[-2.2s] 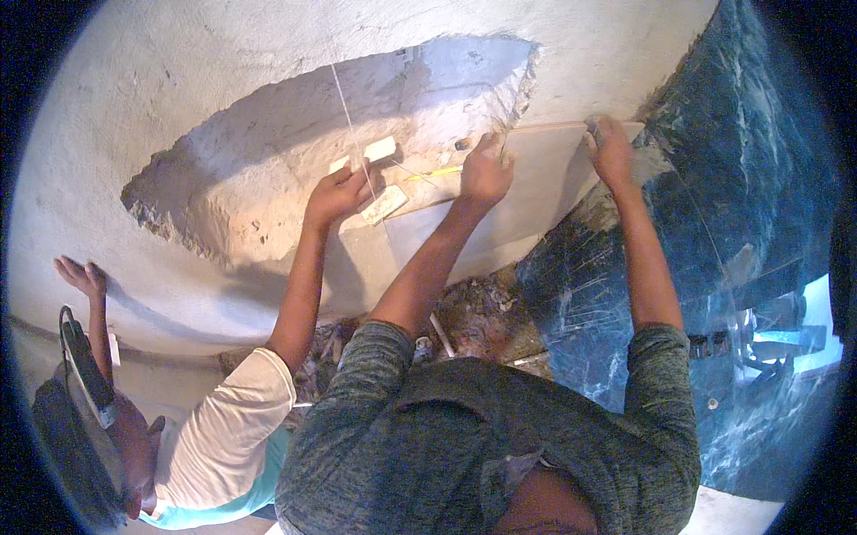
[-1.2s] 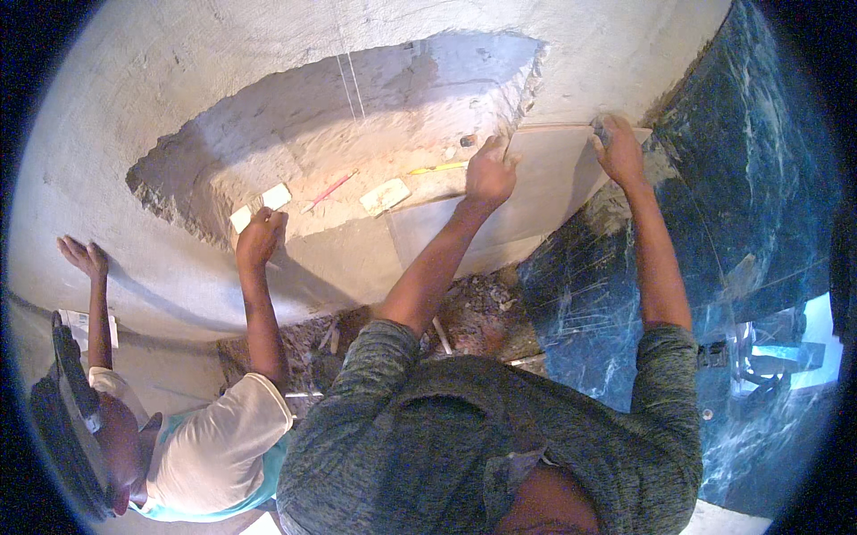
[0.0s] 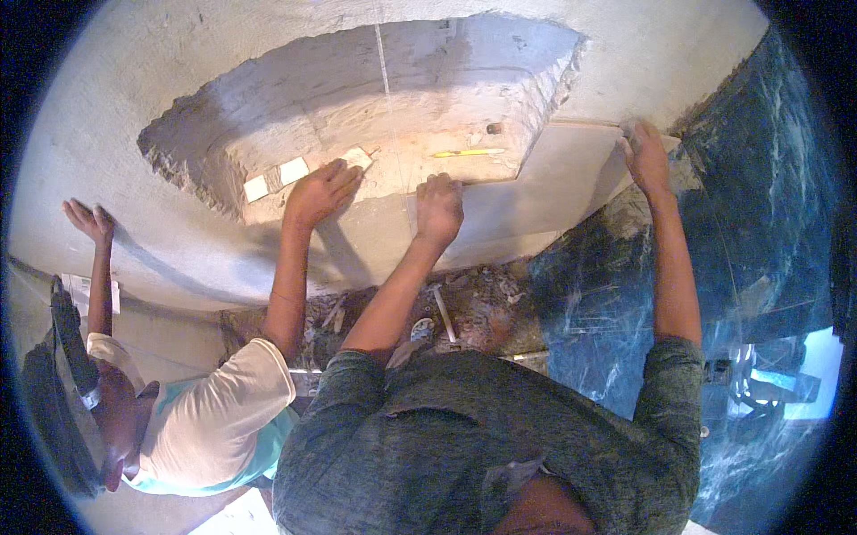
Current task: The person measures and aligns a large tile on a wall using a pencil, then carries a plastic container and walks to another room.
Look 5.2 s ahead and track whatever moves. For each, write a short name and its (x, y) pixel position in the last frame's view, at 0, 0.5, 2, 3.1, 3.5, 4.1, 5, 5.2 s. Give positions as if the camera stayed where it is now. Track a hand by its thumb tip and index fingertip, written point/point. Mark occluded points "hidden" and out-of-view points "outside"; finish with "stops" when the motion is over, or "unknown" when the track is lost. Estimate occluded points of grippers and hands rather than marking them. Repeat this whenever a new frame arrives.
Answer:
yellow pencil: (463, 152) (463, 152) (463, 152) (463, 152) (463, 152) (472, 153) (378, 226) (376, 222)
left hand: (457, 197)/(456, 189) (414, 221)/(412, 225) (351, 163)/(345, 161) (348, 158)/(341, 160) (468, 178)/(469, 177) (473, 167)/(465, 161) (385, 218)/(381, 216) (382, 217)/(378, 215)
right hand: (624, 140)/(632, 122) (626, 140)/(638, 122) (629, 138)/(649, 122) (630, 136)/(647, 119) (630, 142)/(647, 126) (622, 129)/(639, 111) (637, 120)/(646, 111) (632, 122)/(640, 114)

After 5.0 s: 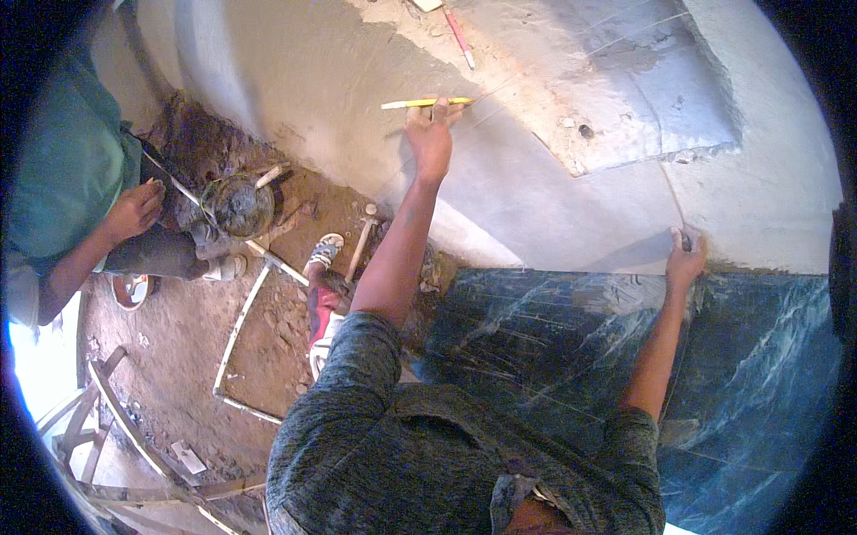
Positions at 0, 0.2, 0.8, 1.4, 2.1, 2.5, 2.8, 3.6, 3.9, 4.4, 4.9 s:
yellow pencil: (426, 103) (428, 98) (430, 96) (430, 93) (409, 79) (425, 101) (424, 91) (409, 72) (407, 64) (402, 64) (407, 7)
left hand: (444, 101)/(439, 98) (443, 97)/(438, 95) (450, 97)/(446, 92) (447, 93)/(442, 90) (426, 80)/(419, 75) (445, 96)/(438, 95) (443, 92)/(431, 87) (425, 71)/(419, 68) (416, 63)/(413, 62) (406, 62)/(403, 65) (419, 11)/(397, 19)
right hand: (680, 231)/(689, 232) (678, 229)/(686, 229) (674, 230)/(690, 232) (677, 232)/(688, 233) (678, 229)/(690, 232) (679, 230)/(688, 231) (680, 231)/(690, 234) (665, 227)/(692, 227) stops

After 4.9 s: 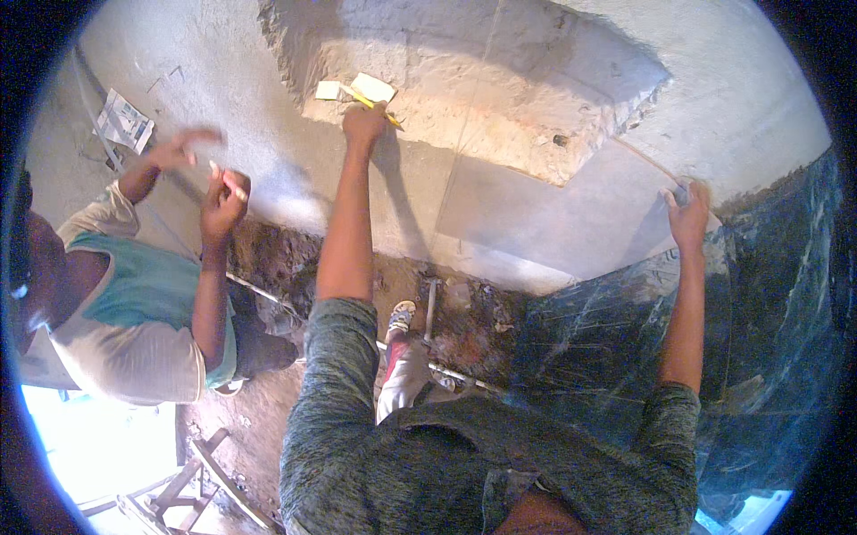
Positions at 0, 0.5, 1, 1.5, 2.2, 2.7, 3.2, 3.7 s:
left hand: (383, 104)/(371, 115) (423, 144)/(414, 143) (553, 189)/(553, 170) (549, 189)/(550, 180) (550, 188)/(548, 184) (478, 208)/(475, 204) (469, 213)/(465, 210) (459, 187)/(451, 179)

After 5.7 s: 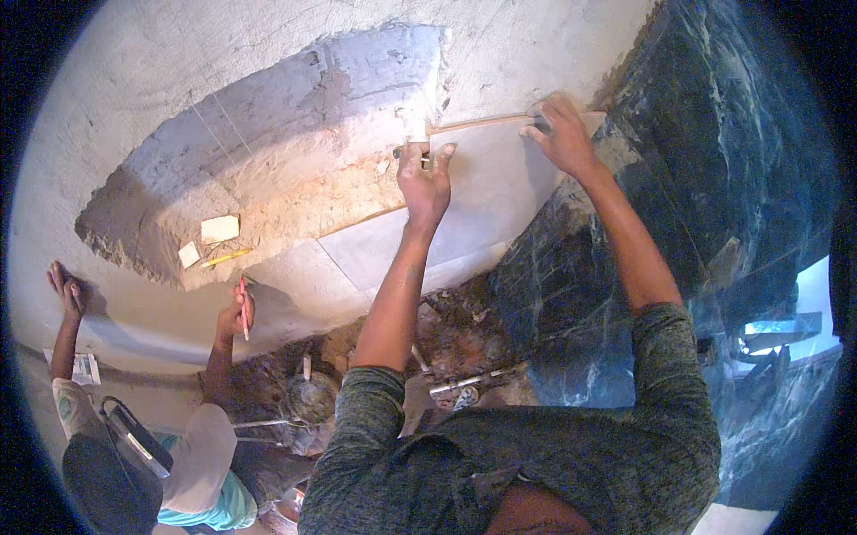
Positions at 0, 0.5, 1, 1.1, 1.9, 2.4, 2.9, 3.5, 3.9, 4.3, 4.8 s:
large L-shaped pale tile: (469, 203) (468, 202) (465, 202) (466, 202) (475, 204) (480, 206) (459, 217) (471, 250) (489, 262) (491, 264) (512, 312)
left hand: (451, 148)/(434, 155) (452, 149)/(435, 156) (453, 150)/(435, 158) (454, 150)/(435, 159) (461, 161)/(450, 152) (463, 170)/(446, 157) (445, 180)/(430, 175) (457, 223)/(443, 210) (440, 236)/(429, 237) (422, 226)/(415, 227) (464, 280)/(456, 268)
right hand: (530, 132)/(543, 106) (531, 131)/(545, 109) (533, 131)/(547, 108) (533, 133)/(546, 108) (529, 148)/(535, 119) (532, 154)/(535, 127) (517, 166)/(521, 137) (540, 229)/(546, 199) (538, 238)/(539, 216) (526, 246)/(530, 220) (551, 317)/(556, 298)

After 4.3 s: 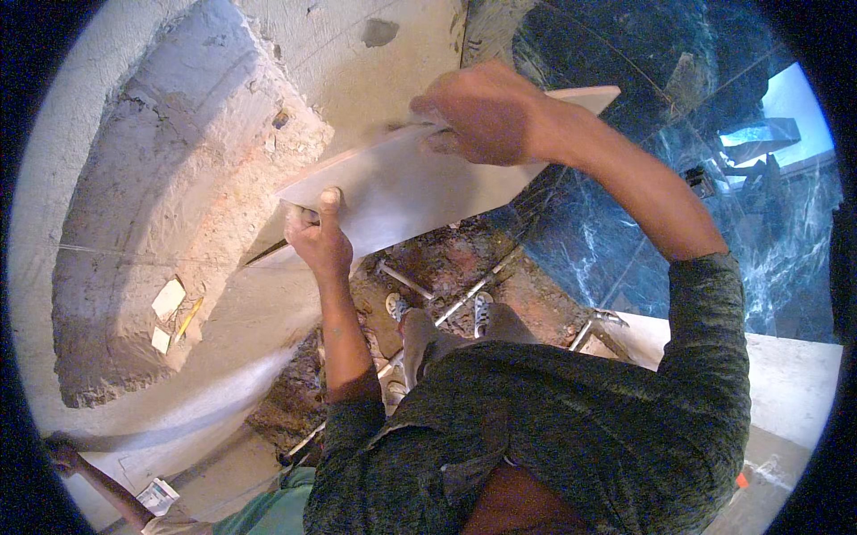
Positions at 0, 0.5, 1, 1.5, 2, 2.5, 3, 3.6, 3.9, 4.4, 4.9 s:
large L-shaped pale tile: (415, 185) (451, 226) (492, 268) (541, 298) (570, 315) (579, 317) (581, 317) (583, 309) (568, 301) (583, 304) (579, 300)
left hand: (325, 185)/(323, 188) (401, 212)/(388, 203) (477, 258)/(473, 247) (535, 291)/(536, 283) (577, 305)/(583, 294) (585, 307)/(589, 303) (586, 307)/(589, 303) (591, 294)/(591, 287) (541, 287)/(539, 281) (481, 298)/(478, 297) (497, 314)/(491, 315)
right hand: (441, 147)/(432, 117) (511, 208)/(507, 186) (582, 275)/(579, 254) (608, 314)/(608, 295) (617, 327)/(620, 319) (615, 327)/(618, 322) (615, 324)/(618, 319) (621, 315)/(624, 308) (621, 315)/(624, 309) (624, 311)/(631, 305) (623, 300)/(629, 301)

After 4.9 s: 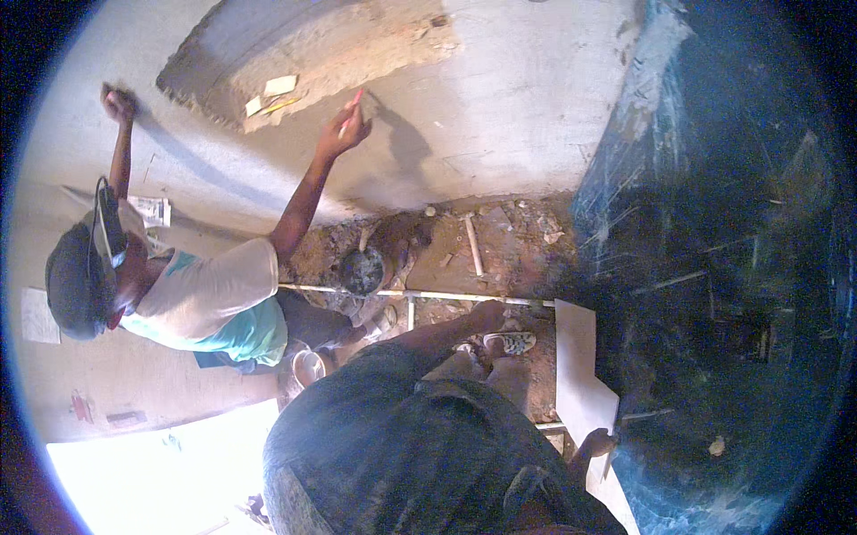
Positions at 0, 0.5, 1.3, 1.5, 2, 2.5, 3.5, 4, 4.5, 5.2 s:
bunch of small pale blocks: (273, 92) (273, 92) (273, 92) (273, 92) (273, 92) (273, 92) (284, 88) (277, 77) (210, 108) (285, 339)
left hand: (505, 321)/(500, 318) (440, 335)/(441, 329) (432, 391)/(428, 388) (433, 397)/(428, 395) (440, 395)/(436, 393) (451, 361)/(450, 355) (287, 98)/(286, 80) (279, 89)/(272, 72) (214, 127)/(226, 116) (294, 345)/(303, 336)
right hand: (608, 428)/(612, 435) (575, 381)/(579, 380) (543, 337)/(545, 339) (538, 339)/(540, 342) (529, 350)/(531, 353) (518, 356)/(521, 357) (529, 359)/(535, 361) (520, 362)/(525, 363) (454, 247)/(464, 238) (317, 82)/(316, 73)

